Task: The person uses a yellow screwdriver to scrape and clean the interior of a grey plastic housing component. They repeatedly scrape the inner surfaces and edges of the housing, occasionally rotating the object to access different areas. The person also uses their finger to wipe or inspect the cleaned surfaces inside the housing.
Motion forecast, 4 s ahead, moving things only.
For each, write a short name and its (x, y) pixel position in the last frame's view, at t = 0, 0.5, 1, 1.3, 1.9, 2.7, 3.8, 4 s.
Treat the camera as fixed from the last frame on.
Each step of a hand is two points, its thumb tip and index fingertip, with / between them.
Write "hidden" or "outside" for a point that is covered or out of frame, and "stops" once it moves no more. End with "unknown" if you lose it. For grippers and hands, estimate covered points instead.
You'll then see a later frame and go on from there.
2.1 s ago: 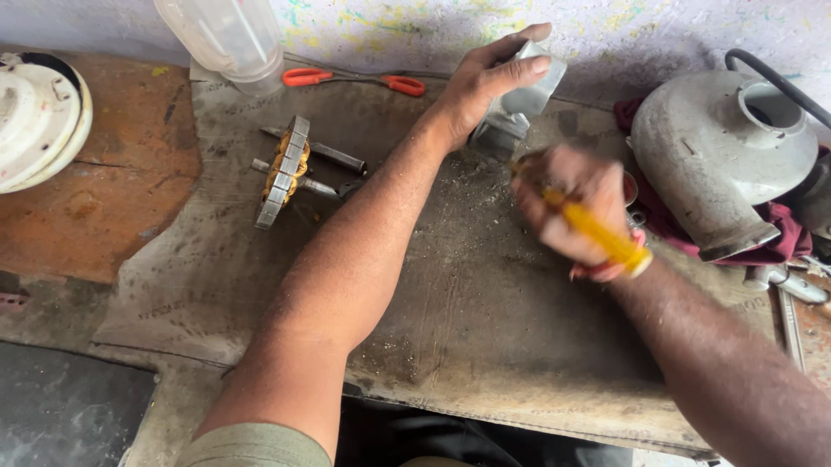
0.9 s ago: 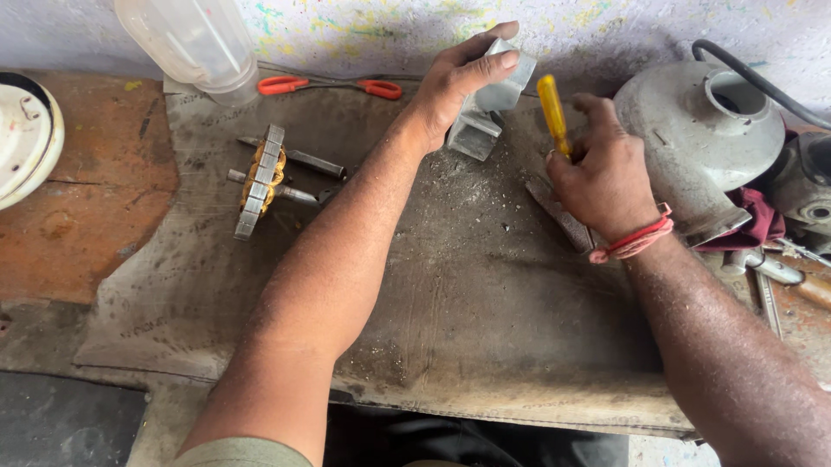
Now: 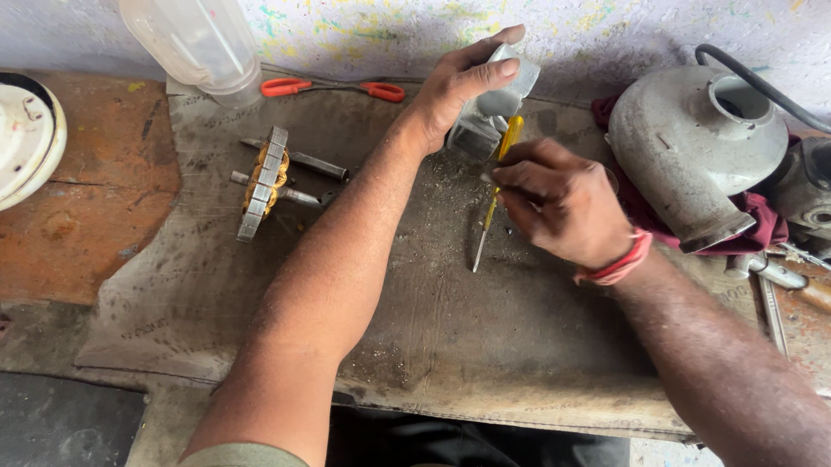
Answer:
flat brown abrasive strip: (501, 180) (478, 150) (475, 165) (469, 151) (466, 152) stops
right hand: (503, 198)/(496, 179) (507, 200)/(476, 156) (508, 221)/(475, 155) (509, 213)/(472, 151) (501, 206)/(467, 149) stops

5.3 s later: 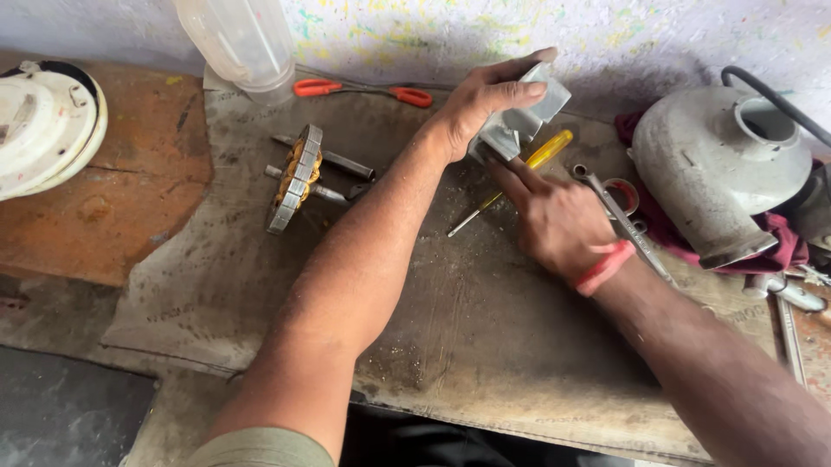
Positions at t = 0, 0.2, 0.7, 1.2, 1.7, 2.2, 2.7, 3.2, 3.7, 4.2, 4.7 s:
grey finned impeller: (519, 114) (521, 120) (519, 116) (513, 124) (530, 117) (563, 105) (563, 105) (568, 104) (560, 110) (552, 111) (554, 117)
flat brown abrasive strip: (493, 158) (490, 162) (488, 158) (521, 193) (622, 131) (636, 144) (482, 34) (488, 41) (457, 130) (463, 131) (457, 123)
left hand: (536, 97)/(549, 55) (538, 98)/(549, 55) (538, 97)/(551, 56) (533, 100)/(544, 56) (521, 81)/(521, 62) (549, 83)/(531, 91) outside/(497, 20) (493, 12)/(504, 16) (458, 142)/(461, 112) (462, 161)/(461, 124) (456, 143)/(452, 123)
right hand: (536, 220)/(495, 163) (532, 211)/(495, 155) (530, 214)/(495, 155) (549, 223)/(508, 177) (625, 152)/(617, 140) (628, 160)/(638, 138) (606, 64)/(622, 16) (530, 126)/(564, 63) (509, 144)/(541, 40) (511, 141)/(536, 41) (513, 138)/(532, 45)

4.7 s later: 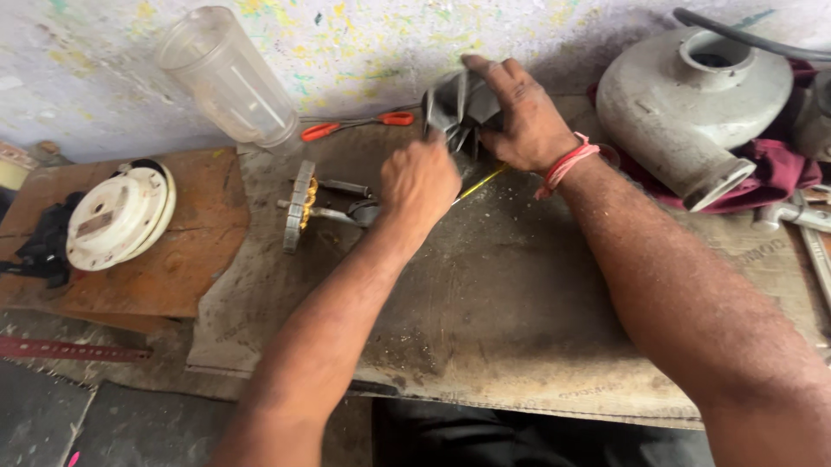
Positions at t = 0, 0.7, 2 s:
flat brown abrasive strip: (436, 137) (451, 143) (456, 147)
left hand: (438, 154)/(434, 138) (456, 159)/(442, 136) (458, 185)/(449, 138)
right hand: (483, 137)/(465, 56) (476, 129)/(486, 80) (483, 130)/(490, 82)

